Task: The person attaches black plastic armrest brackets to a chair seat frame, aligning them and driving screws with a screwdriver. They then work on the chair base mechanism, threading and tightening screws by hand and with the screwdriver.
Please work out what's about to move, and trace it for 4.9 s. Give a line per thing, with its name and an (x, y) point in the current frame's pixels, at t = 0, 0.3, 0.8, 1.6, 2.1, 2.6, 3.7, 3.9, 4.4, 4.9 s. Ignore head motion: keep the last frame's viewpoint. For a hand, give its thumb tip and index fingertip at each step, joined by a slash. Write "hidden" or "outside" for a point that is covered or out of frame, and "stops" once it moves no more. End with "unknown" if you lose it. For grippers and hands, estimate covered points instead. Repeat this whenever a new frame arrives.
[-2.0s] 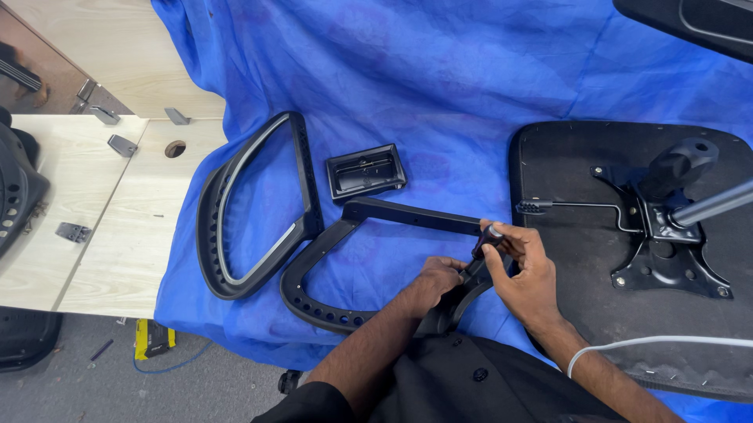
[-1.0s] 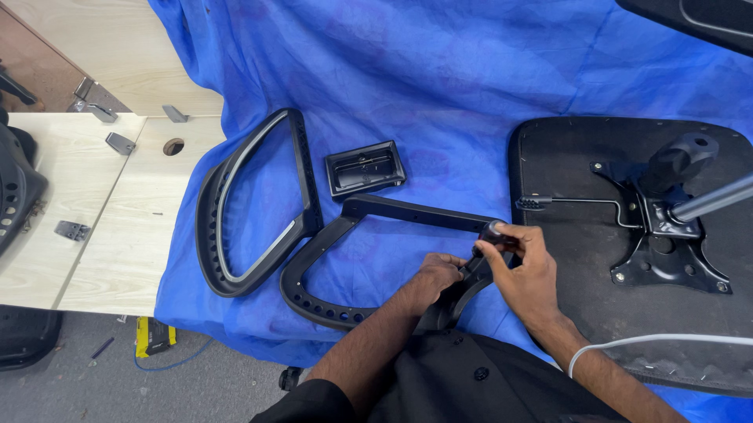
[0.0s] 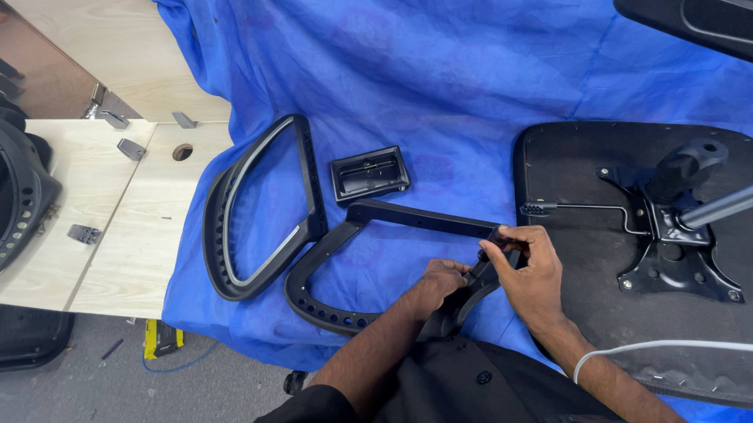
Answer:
left hand: (466, 281)/(471, 273) (465, 281)/(471, 271) (467, 281)/(472, 271) (458, 277)/(471, 271) (467, 266)/(474, 265) (487, 281)/(479, 247) (486, 264)/(478, 241) (486, 264)/(480, 243) (485, 264)/(481, 242) (488, 265)/(480, 236)
right hand: (486, 246)/(503, 233) (488, 250)/(499, 235) (495, 250)/(504, 232) (493, 262)/(500, 241) (492, 264)/(499, 244) stops

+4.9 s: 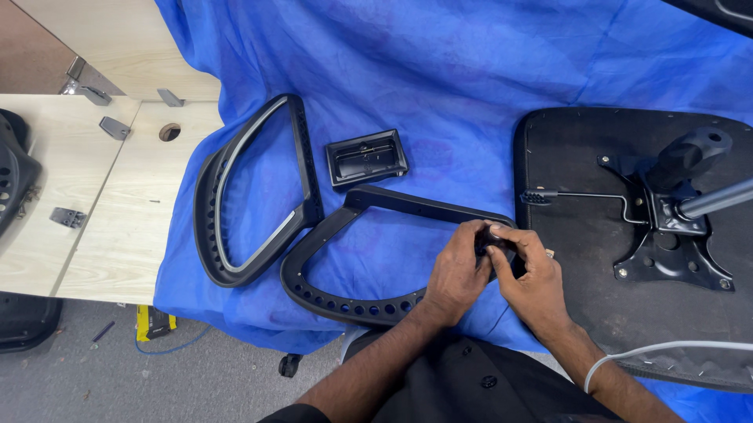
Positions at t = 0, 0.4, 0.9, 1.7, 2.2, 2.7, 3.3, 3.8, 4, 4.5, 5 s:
red and black screwdriver: (486, 239) (486, 238) (486, 235) (487, 236) (484, 232) (489, 234) (492, 234) (493, 235) (499, 231) (494, 223) (495, 224)
left hand: (490, 252)/(483, 223) (491, 248)/(486, 228) (489, 250)/(481, 221) (487, 249)/(484, 224) (488, 247)/(484, 210) (489, 248)/(491, 211) (492, 252)/(495, 209) (493, 250)/(497, 203) stops
right hand: (492, 253)/(498, 234) (491, 250)/(498, 233) (489, 246)/(496, 229) (490, 249)/(498, 232) (489, 243)/(494, 225) (489, 246)/(496, 230) (494, 250)/(500, 232) (495, 249)/(500, 229) (500, 244)/(511, 224) (494, 232)/(505, 214) (496, 236)/(507, 219)

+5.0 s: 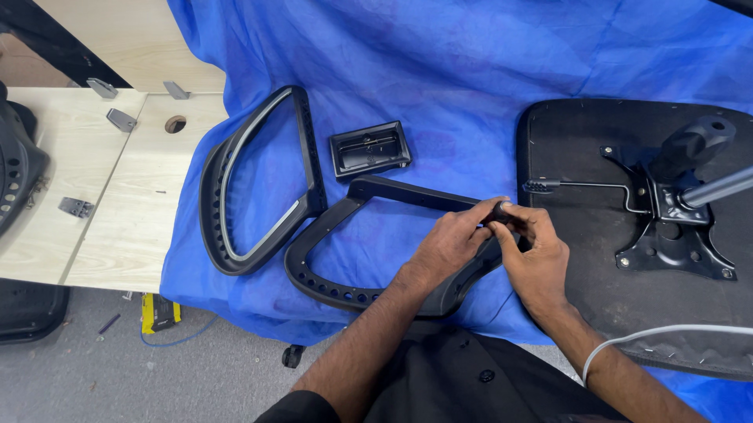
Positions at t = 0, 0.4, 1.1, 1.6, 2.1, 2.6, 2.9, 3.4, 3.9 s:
black plastic armrest frame: (420, 196) (424, 200) (426, 198) (429, 209) (422, 208) stops
red and black screwdriver: (495, 216) (497, 221) (540, 201) (517, 201) (495, 196) (475, 203) (465, 198) (460, 196) (475, 190)
left hand: (491, 231)/(503, 197) (492, 235)/(503, 199) (430, 274)/(422, 272) (419, 288)/(409, 286) (390, 203)/(388, 206) (381, 153)/(378, 151) (383, 150)/(374, 148) (375, 153)/(373, 153) (405, 155)/(401, 153)
right hand: (496, 228)/(508, 211) (499, 232)/(507, 214) (556, 197)/(578, 179) (530, 197)/(553, 172) (519, 192)/(540, 177) (474, 211)/(480, 190) (463, 207)/(467, 186) (457, 209)/(463, 185) (484, 192)/(496, 165)

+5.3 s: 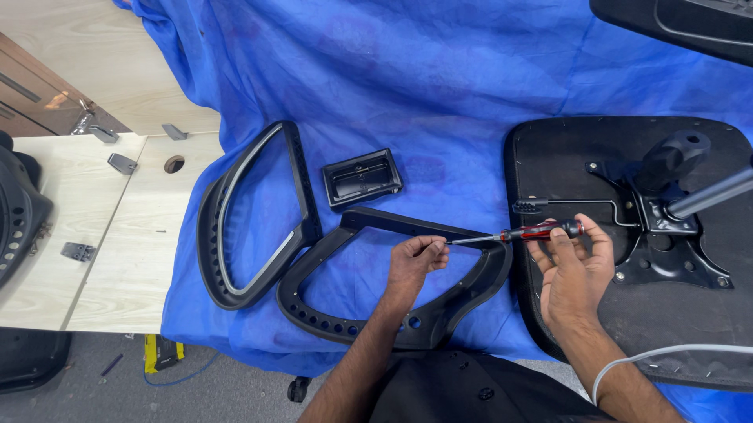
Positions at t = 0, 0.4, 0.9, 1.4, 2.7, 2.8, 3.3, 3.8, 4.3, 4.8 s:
red and black screwdriver: (519, 234) (507, 242) (504, 251) (503, 257) (551, 245) (549, 245) (546, 239) (554, 242) (554, 237) (545, 226)
small metal screw: (446, 243) (435, 239) (435, 234) (433, 233) (499, 245) (498, 246) (494, 242) (499, 244) (499, 242) (493, 239)
left hand: (439, 241)/(444, 240) (431, 237)/(438, 240) (433, 229)/(440, 233) (462, 239)/(465, 247) (471, 282)/(442, 283) (478, 289)/(440, 289) (469, 327)/(437, 292) (467, 272)/(455, 295) (477, 280)/(480, 279) (481, 258)/(487, 262)
right hand: (556, 233)/(577, 216) (543, 246)/(560, 232) (542, 250)/(548, 261) (542, 258)/(542, 267) (558, 250)/(585, 228) (556, 251)/(582, 229) (553, 246)/(577, 222) (562, 249)/(591, 225) (561, 243)/(586, 218) (557, 230)/(576, 203)

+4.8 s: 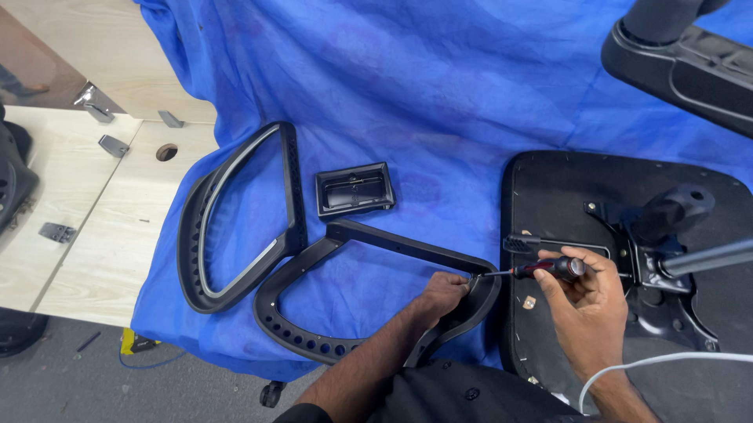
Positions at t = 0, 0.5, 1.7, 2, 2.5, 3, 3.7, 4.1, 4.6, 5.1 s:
red and black screwdriver: (531, 270) (530, 261) (518, 261) (516, 260) (516, 259) (496, 252) (494, 247) stops
right hand: (542, 277)/(565, 252) (537, 269)/(559, 243) (519, 271)/(540, 246) (518, 267)/(540, 244) (505, 262)/(541, 245) (498, 261)/(513, 232) (490, 255)/(513, 239) stops

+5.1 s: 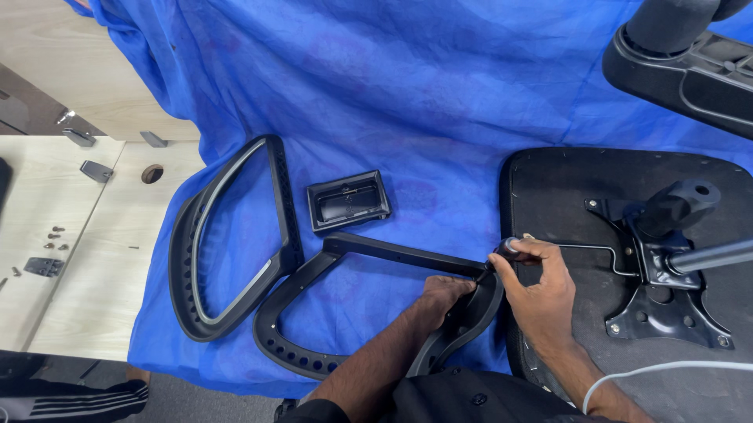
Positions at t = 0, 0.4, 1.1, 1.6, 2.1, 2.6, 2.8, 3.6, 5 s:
left hand: (472, 285)/(472, 290) (471, 285)/(471, 290) (470, 286)/(471, 290) (471, 286)/(471, 290) (471, 287)/(471, 291) (466, 287)/(458, 283) (468, 286)/(462, 284) (466, 291)/(472, 290) (503, 273)/(490, 252)
right hand: (496, 261)/(517, 246) (494, 261)/(513, 246) (486, 264)/(505, 246) (489, 266)/(503, 248) (493, 262)/(515, 248) (494, 259)/(517, 243) (496, 261)/(515, 246) (491, 261)/(502, 249) (491, 271)/(503, 258)

